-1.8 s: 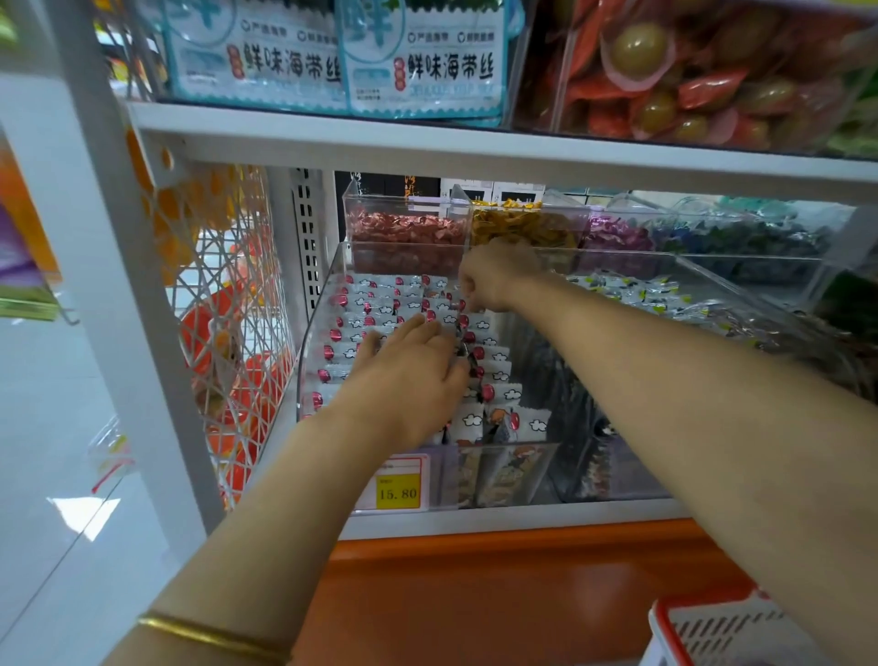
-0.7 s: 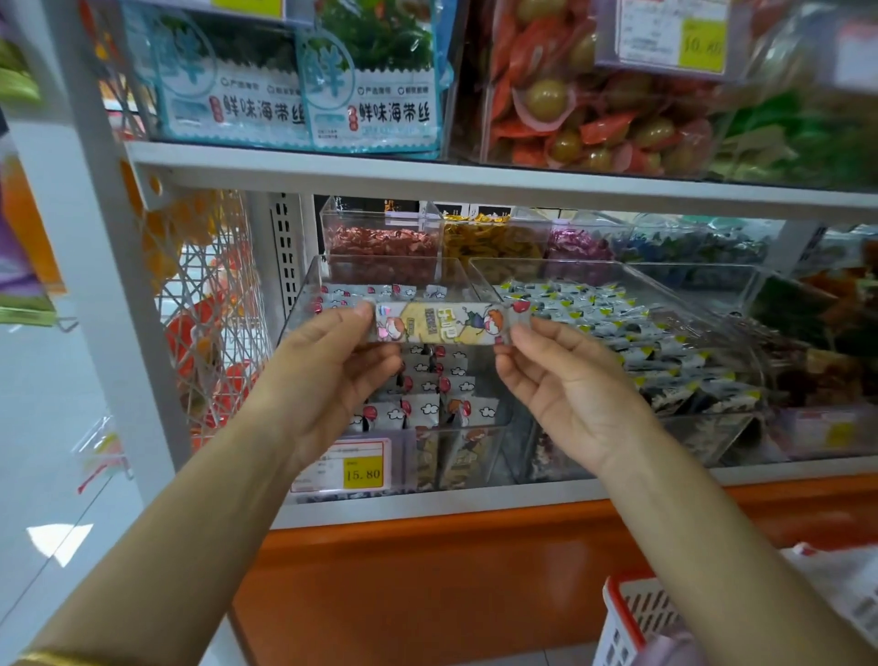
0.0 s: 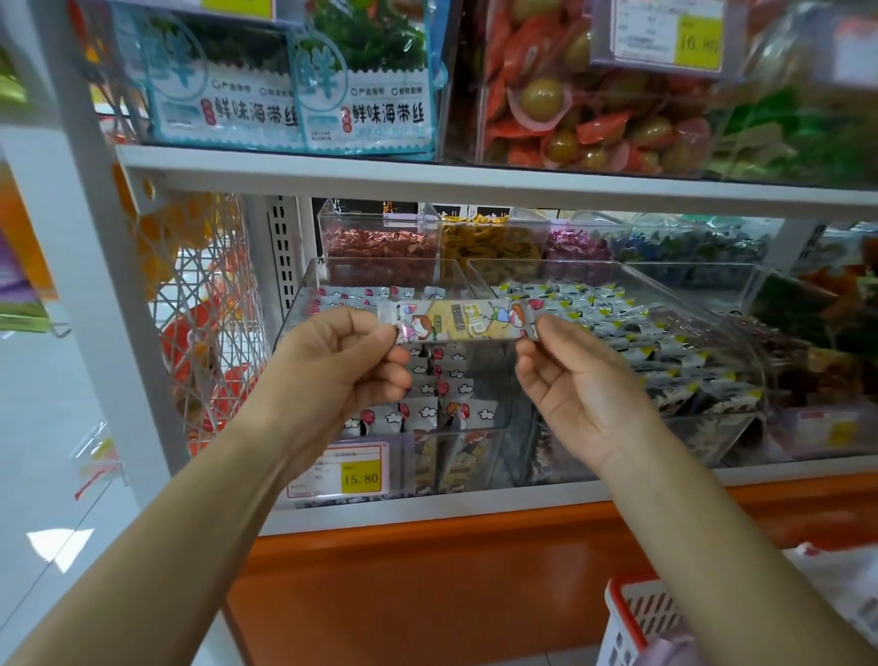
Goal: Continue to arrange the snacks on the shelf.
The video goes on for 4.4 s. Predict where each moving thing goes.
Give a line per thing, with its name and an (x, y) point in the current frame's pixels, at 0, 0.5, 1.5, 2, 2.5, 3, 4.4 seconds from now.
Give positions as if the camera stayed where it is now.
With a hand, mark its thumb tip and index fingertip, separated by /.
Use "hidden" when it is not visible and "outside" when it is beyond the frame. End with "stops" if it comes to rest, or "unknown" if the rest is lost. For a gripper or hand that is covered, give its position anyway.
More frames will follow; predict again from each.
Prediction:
small white and yellow cartoon snack bar: (460, 320) (456, 334) (446, 364) (450, 372) (459, 376) (438, 358) (431, 292)
left hand: (393, 330)/(397, 340) (390, 331)/(403, 310) (400, 320)/(424, 319) (415, 327)/(412, 351) (416, 321)/(421, 341) (390, 316)/(395, 340) (432, 344)/(427, 330)
right hand: (531, 324)/(529, 316) (505, 338)/(499, 308) (480, 350)/(477, 360) (476, 337)/(476, 366) (491, 355)/(483, 365) (496, 332)/(460, 333) (440, 272)/(428, 274)

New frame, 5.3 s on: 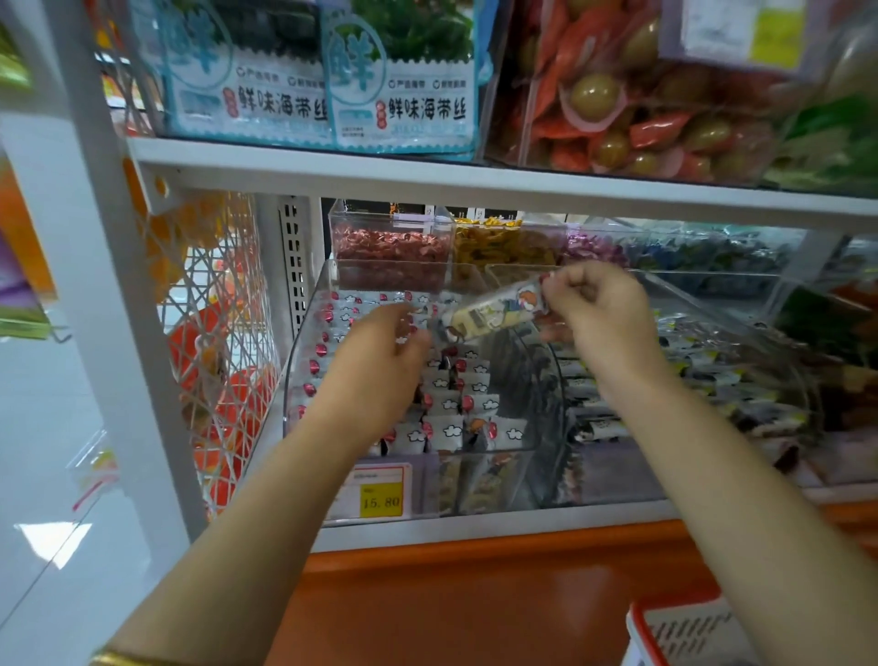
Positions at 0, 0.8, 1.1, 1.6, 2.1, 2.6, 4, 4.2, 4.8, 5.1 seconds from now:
small white and yellow cartoon snack bar: (491, 312) (490, 334) (503, 327) (519, 325) (521, 336) (514, 340) (515, 391) (523, 395) (519, 344) (523, 273)
left hand: (427, 319)/(412, 290) (421, 339)/(430, 352) (431, 329)/(431, 341) (443, 355)/(454, 348) (434, 349)/(440, 340) (445, 347)/(459, 319) (467, 356)/(452, 402) (477, 358)/(469, 409) (464, 322)/(482, 329) (470, 303)/(444, 307)
right hand: (547, 281)/(541, 288) (565, 337)/(555, 333) (573, 329)/(560, 327) (592, 327)/(575, 335) (589, 331)/(584, 344) (578, 321)/(565, 336) (550, 351)/(549, 367) (561, 350)/(556, 371) (543, 338)/(539, 309) (538, 262)/(557, 247)

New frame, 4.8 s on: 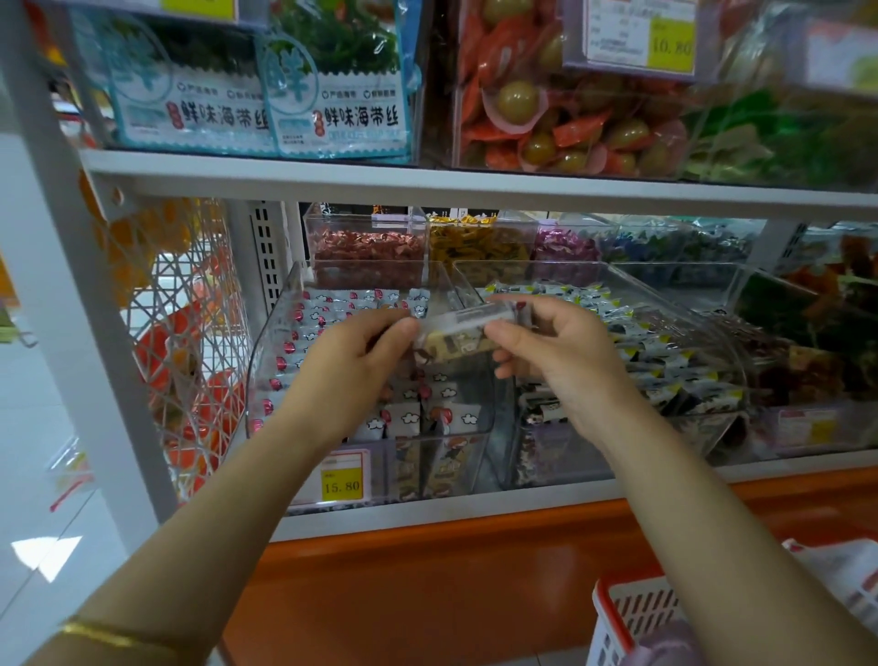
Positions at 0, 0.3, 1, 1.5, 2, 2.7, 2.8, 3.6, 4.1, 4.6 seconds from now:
small white and yellow cartoon snack bar: (466, 334) (477, 267) (457, 265) (425, 280) (414, 316) hidden hidden hidden hidden hidden
small white and yellow cartoon snack bar: hidden hidden hidden hidden hidden (410, 296) (416, 291) (411, 339) (396, 335) (426, 331)
left hand: (413, 314)/(432, 321) (430, 298)/(408, 302) (433, 315)/(416, 309) (434, 330)/(418, 328) (423, 337)/(403, 314) (421, 333)/(401, 313) (417, 325)/(401, 313) (351, 323)/(372, 336) (338, 315)/(355, 328) (348, 314)/(367, 342)
right hand: (489, 327)/(486, 301) (491, 256)/(508, 242) (460, 251)/(481, 243) (425, 261)/(435, 239) (420, 299)/(406, 307) (415, 275)/(421, 269) (422, 257)/(426, 256) (479, 321)/(468, 312) (463, 324)/(459, 318) (500, 300)/(486, 325)

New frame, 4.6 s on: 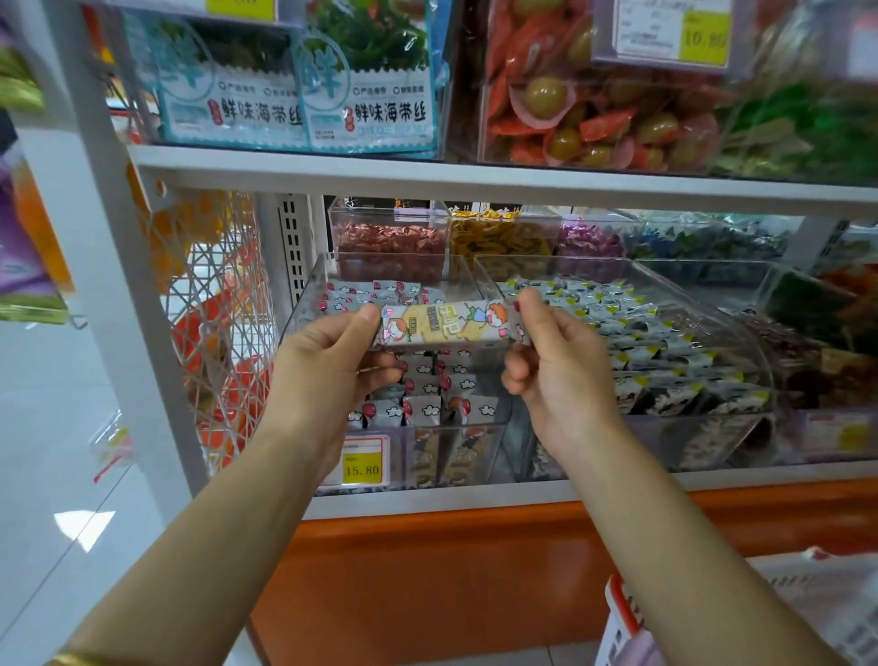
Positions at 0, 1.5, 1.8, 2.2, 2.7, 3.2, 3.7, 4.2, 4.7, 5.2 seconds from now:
small white and yellow cartoon snack bar: (447, 323) (458, 313) (468, 316) (458, 336) (451, 353) (441, 369) (450, 361) (458, 368) (442, 343) (509, 269)
left hand: (372, 305)/(389, 332) (386, 336)/(394, 319) (397, 339)/(403, 319) (406, 332)/(413, 297) (416, 346)/(429, 315) (417, 337)/(408, 359) (431, 359)/(427, 339) (415, 351)/(422, 328) (397, 325)/(417, 322) (420, 259)/(418, 251)
right hand: (520, 293)/(506, 318) (524, 324)/(519, 298) (540, 322)/(519, 300) (499, 324)/(489, 296) (478, 331)/(472, 327) (469, 337)/(462, 344) (478, 331)/(470, 339) (497, 355)/(482, 363) (491, 325)/(473, 329) (522, 260)/(534, 250)

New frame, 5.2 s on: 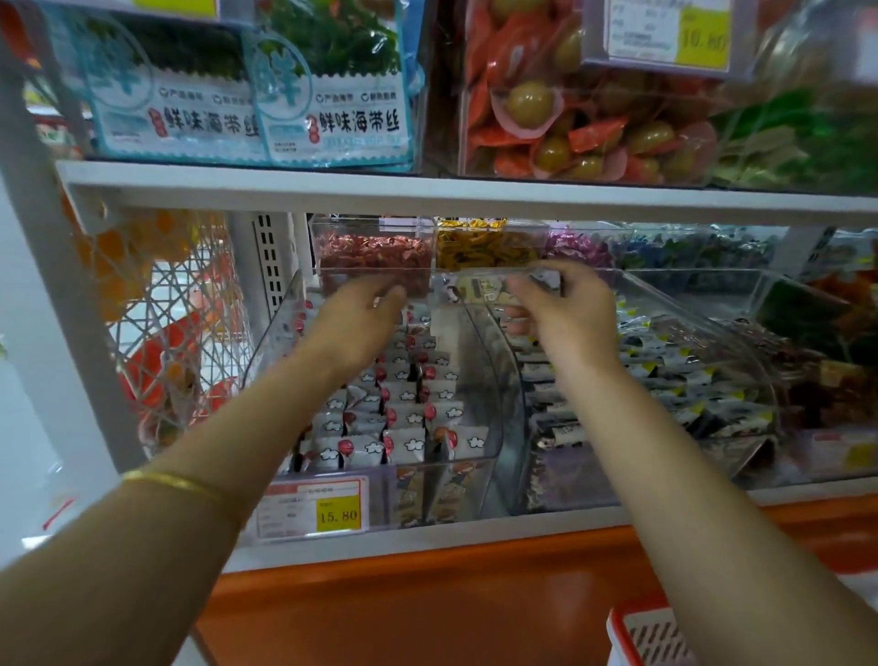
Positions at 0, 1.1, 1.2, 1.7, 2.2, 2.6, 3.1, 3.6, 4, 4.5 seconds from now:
small white and yellow cartoon snack bar: (497, 287) (421, 311) (421, 319) hidden hidden hidden hidden hidden hidden hidden
left hand: (401, 279)/(399, 268) (411, 334)/(414, 326) (414, 325)/(416, 320) (394, 340)/(391, 334) (391, 345)/(385, 318) (389, 346)/(378, 322) (417, 391)/(406, 351) (414, 393)/(403, 353) (414, 396)/(401, 353) (406, 391)/(396, 351)
right hand: (511, 277)/(522, 266) (412, 283)/(410, 278) (407, 293)/(413, 287) (407, 259)/(443, 286) (403, 259)/(432, 299) (408, 237)/(431, 284) (393, 294)/(434, 322) (422, 318)/(455, 384) (426, 318)/(451, 386) (434, 286)/(450, 335)

